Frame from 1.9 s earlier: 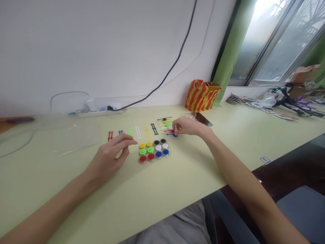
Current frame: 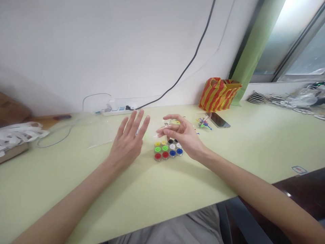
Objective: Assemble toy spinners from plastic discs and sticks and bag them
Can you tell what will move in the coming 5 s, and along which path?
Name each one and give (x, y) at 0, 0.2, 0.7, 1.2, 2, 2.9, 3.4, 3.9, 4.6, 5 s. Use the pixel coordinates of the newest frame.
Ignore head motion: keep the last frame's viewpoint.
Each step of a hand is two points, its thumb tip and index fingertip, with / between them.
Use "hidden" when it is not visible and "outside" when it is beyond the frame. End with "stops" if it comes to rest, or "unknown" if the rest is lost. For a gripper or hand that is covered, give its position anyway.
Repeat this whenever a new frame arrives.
clear plastic bag: (157, 130) (145, 123) (135, 124) (140, 128) (150, 134) (154, 136) (151, 150) (150, 153) (132, 151) (136, 162)
blue toy spinner: (189, 134) (189, 134) (189, 135) (175, 122) (166, 128) (164, 129) (153, 148) (143, 156) (137, 150) (140, 161)
red toy spinner: (185, 132) (185, 132) (185, 132) (185, 132) (185, 132) (185, 132) (185, 132) (185, 132) (186, 132) (171, 126)
left hand: (139, 136)/(150, 118) (127, 135)/(147, 117) (130, 127)/(131, 120) (134, 129)/(134, 131) (142, 135)/(144, 136) (145, 134)/(151, 135) (152, 145)/(160, 144) (152, 146)/(158, 145) (143, 131)/(143, 137) (148, 140)/(151, 144)
right hand: (164, 128)/(164, 116) (182, 117)/(179, 112) (196, 134)/(196, 135) (183, 123)/(183, 127) (178, 122)/(175, 128) (173, 125)/(171, 128) (164, 140)/(160, 144) (159, 143)/(154, 148) (192, 131)/(193, 133) (179, 121)/(177, 126)

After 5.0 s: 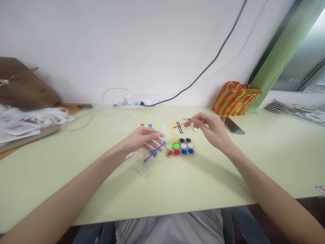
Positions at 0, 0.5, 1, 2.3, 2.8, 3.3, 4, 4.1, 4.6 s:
clear plastic bag: (149, 153) (155, 162) (157, 161) (152, 148) (152, 150) (155, 160) stops
blue toy spinner: (153, 153) (158, 161) (157, 166) (153, 157) (154, 157) (156, 166) (156, 169) (155, 169) (153, 170)
red toy spinner: (187, 124) (172, 140) (163, 148) (153, 147) (153, 148) (155, 157) (154, 158) (153, 159) (152, 161)
white toy spinner: hidden hidden hidden (197, 129) (196, 119) (175, 138) (163, 150) (161, 152) (157, 155)
left hand: (163, 135)/(164, 139) (166, 137)/(171, 142) (166, 134)/(173, 141) (159, 128)/(165, 134) (161, 127)/(166, 135) (166, 133)/(173, 140) (166, 134)/(174, 139) (166, 134)/(173, 140) (166, 135)/(175, 142)
right hand: (195, 120)/(192, 125) (179, 133)/(176, 137) (174, 138)/(175, 139) (202, 129)/(198, 128) (201, 117)/(197, 119) (181, 134)/(175, 138) (171, 140)/(173, 142) (171, 142)/(170, 144) (170, 142)/(168, 146)

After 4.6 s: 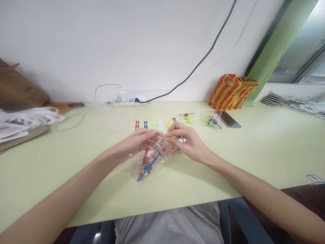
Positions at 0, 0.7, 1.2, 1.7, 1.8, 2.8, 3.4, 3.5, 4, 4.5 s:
clear plastic bag: (151, 157) (147, 145) (148, 145) (150, 151) (150, 155) (152, 159) (152, 135) (152, 130) (168, 123) (167, 123)
blue toy spinner: (148, 168) (146, 157) (146, 158) (148, 166) (148, 168) (149, 171) (155, 146) (156, 141) (171, 135) (166, 135)
red toy spinner: (145, 159) (143, 148) (143, 149) (146, 156) (146, 159) (147, 162) (149, 142) (147, 138) (164, 133) (160, 138)
white toy spinner: (151, 153) (148, 145) (149, 145) (152, 152) (153, 154) (153, 158) (151, 135) (150, 132) (166, 127) (159, 130)
green toy spinner: (189, 121) (190, 120) (190, 119) (173, 129) (168, 135) (151, 143) (141, 127) (139, 123) (157, 126) (151, 132)
left hand: (160, 132)/(170, 139) (152, 121)/(160, 127) (153, 123)/(160, 130) (158, 128)/(166, 136) (159, 129)/(167, 137) (161, 130)/(169, 142) (143, 112)/(154, 111) (140, 109)/(149, 104) (161, 131)/(161, 112) (167, 143)/(169, 126)
right hand: (164, 139)/(162, 143) (197, 122)/(195, 122) (199, 119)/(197, 123) (184, 123)/(180, 126) (179, 127)/(175, 131) (169, 136)/(161, 136) (179, 122)/(173, 113) (174, 130)/(171, 113) (175, 124)/(177, 127) (177, 124)/(170, 122)

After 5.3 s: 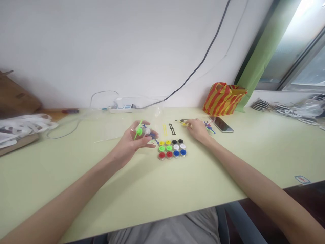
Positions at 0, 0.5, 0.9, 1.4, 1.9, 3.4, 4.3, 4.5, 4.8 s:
clear plastic bag: (150, 125) (157, 130) (158, 136) (160, 144) (159, 146) (154, 130) (153, 144) (154, 150) (156, 153)
blue toy spinner: (153, 135) (155, 150) (152, 159) (156, 165) (155, 162) (153, 144) (150, 156) (148, 163) (150, 167)
red toy spinner: hidden hidden (149, 161) (150, 168) (148, 164) hidden (143, 156) (143, 164) (145, 166)
white toy spinner: (147, 130) (151, 138) (154, 146) (157, 153) (156, 151) (154, 138) hidden hidden hidden
green toy spinner: (139, 131) (144, 137) (147, 140) (150, 148) (150, 146) (142, 134) (143, 139) (144, 144) (146, 149)
yellow toy spinner: (184, 125) (195, 111) (184, 120) (172, 130) (160, 141) (146, 132) (149, 137) (151, 142) (153, 147)
black toy spinner: (182, 121) (182, 121) (182, 121) (182, 121) (182, 121) (182, 121) (186, 120) (173, 127) (166, 135)
left hand: (154, 137)/(150, 127) (158, 147)/(158, 131) (159, 155)/(162, 133) (160, 162)/(168, 140) (160, 159)/(165, 140) (155, 135)/(157, 136) (156, 142)/(157, 136) (157, 148)/(160, 138) (158, 153)/(163, 138)
right hand: (189, 127)/(185, 125) (200, 109)/(197, 111) (193, 115)/(188, 118) (180, 126)/(183, 127) (173, 134)/(170, 133) (185, 127)/(179, 118) (193, 109)/(188, 118) (178, 122)/(176, 126) (172, 132)/(172, 133)

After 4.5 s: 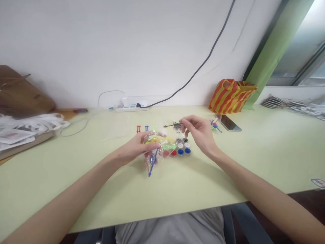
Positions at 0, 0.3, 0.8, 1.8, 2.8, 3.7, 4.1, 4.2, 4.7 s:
clear plastic bag: (158, 148) (160, 151) (161, 151) (158, 157) (157, 152) (168, 140) (170, 145) stops
blue toy spinner: (153, 161) (154, 164) (156, 164) (153, 173) (156, 168) (170, 158) (169, 162) (170, 162) (171, 159)
red toy spinner: (148, 161) (149, 163) (151, 164) (148, 171) (150, 166) hidden hidden hidden hidden
white toy spinner: hidden hidden hidden (148, 165) (151, 158) (179, 145) (180, 145) (167, 154) (168, 152)
green toy spinner: (149, 142) (150, 146) (150, 148) hidden hidden (158, 144) stops
yellow toy spinner: (155, 140) (158, 145) (157, 145) (155, 149) hidden (167, 140) (168, 143) stops
black toy spinner: (177, 125) (170, 133) (164, 136) (163, 142) (155, 138) (166, 130) (172, 136) stops
left hand: (161, 145)/(164, 136) (162, 150)/(167, 136) (164, 154)/(169, 134) (163, 158)/(169, 140) (162, 148)/(167, 136) (169, 158)/(168, 133) (170, 165)/(173, 142) (170, 164)/(173, 140) (169, 159)/(171, 134)
right hand: (182, 120)/(181, 124) (177, 130)/(176, 131) (176, 130)/(170, 132) (175, 132)/(173, 135) (178, 130)/(171, 119) (182, 122)/(185, 118) (176, 131)/(175, 131) (176, 132)/(176, 130) (186, 122)/(174, 134)

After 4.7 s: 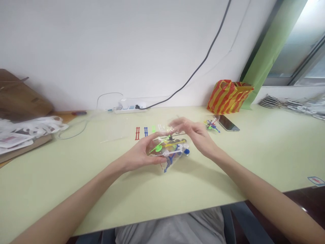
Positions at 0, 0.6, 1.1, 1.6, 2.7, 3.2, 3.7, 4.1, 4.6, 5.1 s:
clear plastic bag: (170, 145) (170, 141) (173, 140) (185, 115) (207, 115) (197, 117) (196, 118) (201, 119) stops
blue toy spinner: (170, 160) (175, 153) (176, 155) (191, 128) hidden (194, 122) (194, 124) hidden hidden hidden
white toy spinner: (167, 153) (170, 148) (170, 151) hidden hidden hidden hidden hidden hidden hidden
green toy spinner: (158, 148) (161, 147) (162, 149) (179, 121) (203, 120) hidden hidden hidden hidden hidden
black toy spinner: (171, 138) (168, 138) (168, 139) (185, 113) hidden hidden hidden hidden hidden hidden
left hand: (168, 160)/(170, 135) (169, 158)/(170, 132) (170, 160)/(171, 135) (167, 143)/(165, 132) (160, 137)/(162, 132) (159, 138)/(161, 131) (158, 138)/(161, 132) (145, 131)/(149, 126) (123, 126)/(125, 117) (159, 139)/(164, 123)
right hand: (183, 123)/(172, 135) (176, 132)/(172, 133) (191, 115)/(187, 115) (194, 110)/(193, 114) (208, 112)/(206, 105) (187, 110)/(186, 108) (184, 117)/(186, 114) (183, 124)/(179, 120) (187, 129)/(180, 123) (183, 138)/(184, 137)

